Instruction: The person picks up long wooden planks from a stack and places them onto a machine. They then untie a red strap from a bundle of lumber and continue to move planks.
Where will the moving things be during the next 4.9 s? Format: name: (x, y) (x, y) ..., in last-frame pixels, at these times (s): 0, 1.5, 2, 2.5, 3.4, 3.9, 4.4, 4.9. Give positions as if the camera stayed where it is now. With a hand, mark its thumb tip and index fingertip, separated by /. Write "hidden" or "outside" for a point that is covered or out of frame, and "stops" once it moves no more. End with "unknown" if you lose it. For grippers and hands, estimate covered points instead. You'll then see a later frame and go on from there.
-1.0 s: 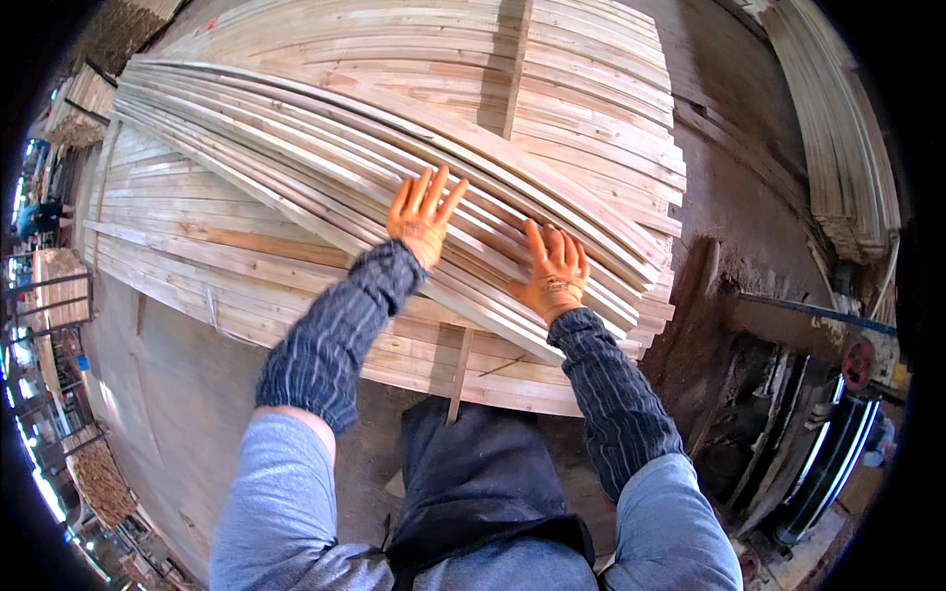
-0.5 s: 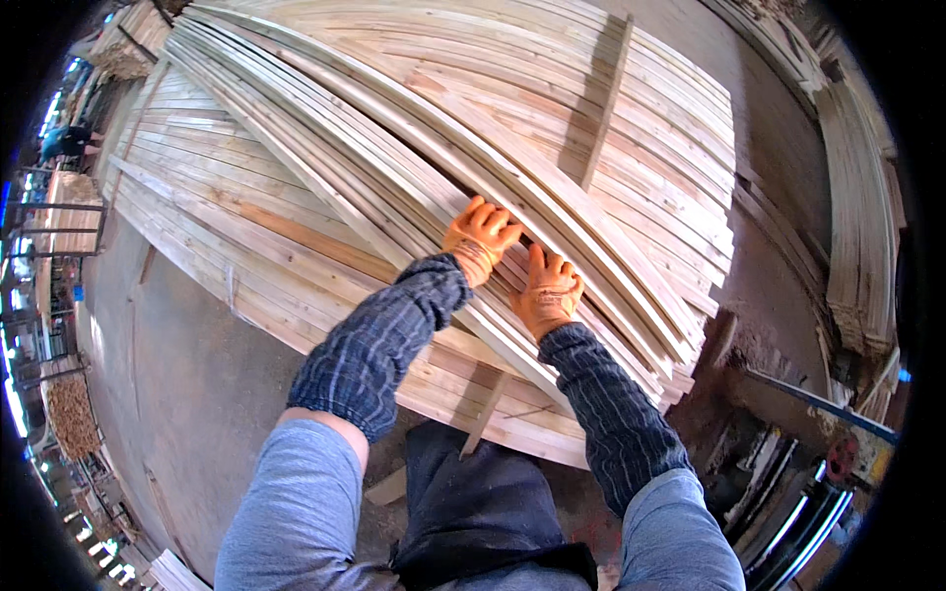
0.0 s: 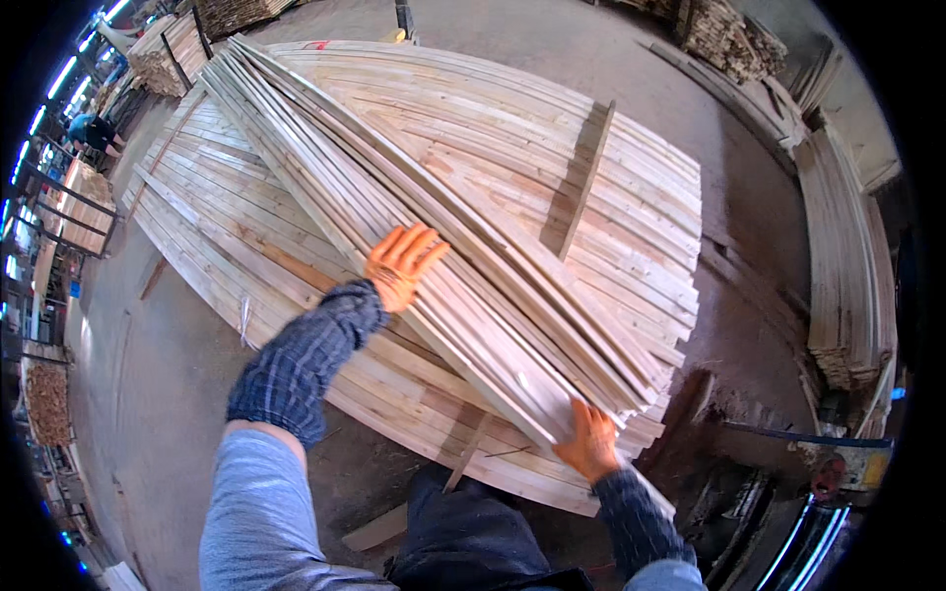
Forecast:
bunch of long pale wooden planks: (429, 325) (618, 562) (611, 565) (633, 572) (675, 568) (715, 565) (752, 569) outside
left hand: (409, 272)/(443, 244) (590, 562)/(613, 543) (467, 531)/(495, 508) (551, 568)/(575, 546) (511, 558)/(537, 536) (516, 549)/(530, 526) (593, 560)/(612, 539) outside/(657, 567)
right hand: (560, 444)/(576, 405) (645, 569)/(667, 543) (678, 566)/(697, 545) (613, 575)/(625, 554) (638, 573)/(649, 551) (640, 561)/(648, 539) (638, 561)/(651, 540) outside

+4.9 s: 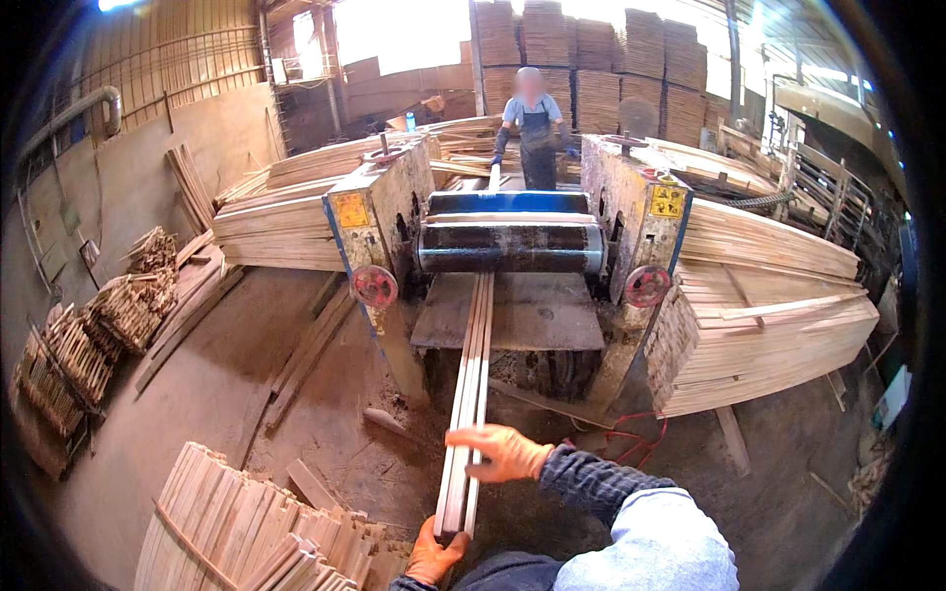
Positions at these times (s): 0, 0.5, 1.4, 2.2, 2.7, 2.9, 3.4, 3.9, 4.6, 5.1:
bunch of long pale wooden planks: (482, 303) (457, 296) (457, 296) hidden hidden hidden hidden hidden hidden hidden
left hand: (465, 539)/(445, 517) (351, 467)/(314, 436) (405, 538)/(390, 533) outside outside outside outside outside outside outside
right hand: (472, 467)/(450, 438) (619, 250)/(621, 206) unknown

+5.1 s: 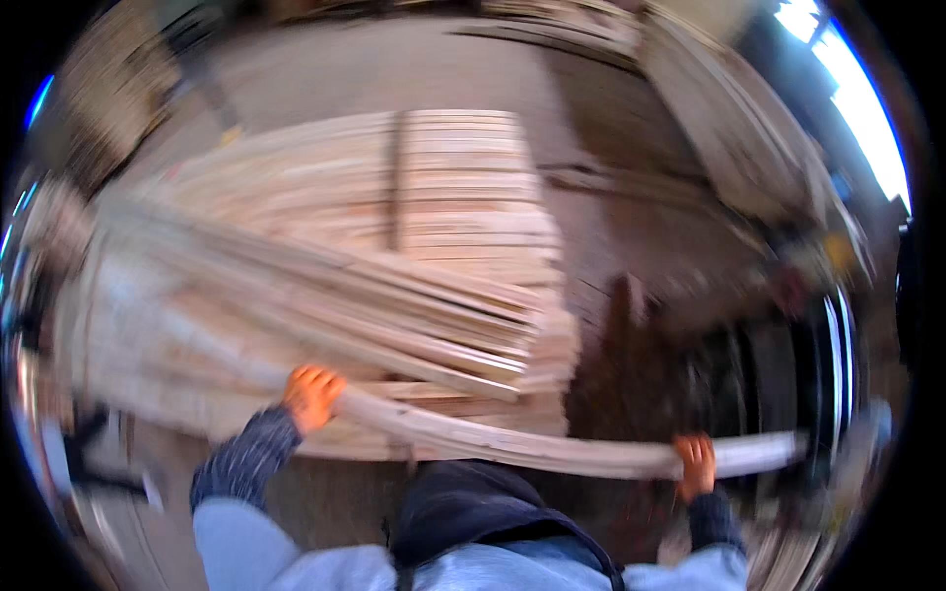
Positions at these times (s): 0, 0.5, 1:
bunch of long pale wooden planks: (399, 421) (578, 468) (565, 472)
left hand: (338, 408)/(341, 383) (394, 461)/(391, 440) (534, 487)/(549, 458)
right hand: (676, 473)/(679, 445) (704, 460)/(715, 421) (600, 478)/(587, 450)

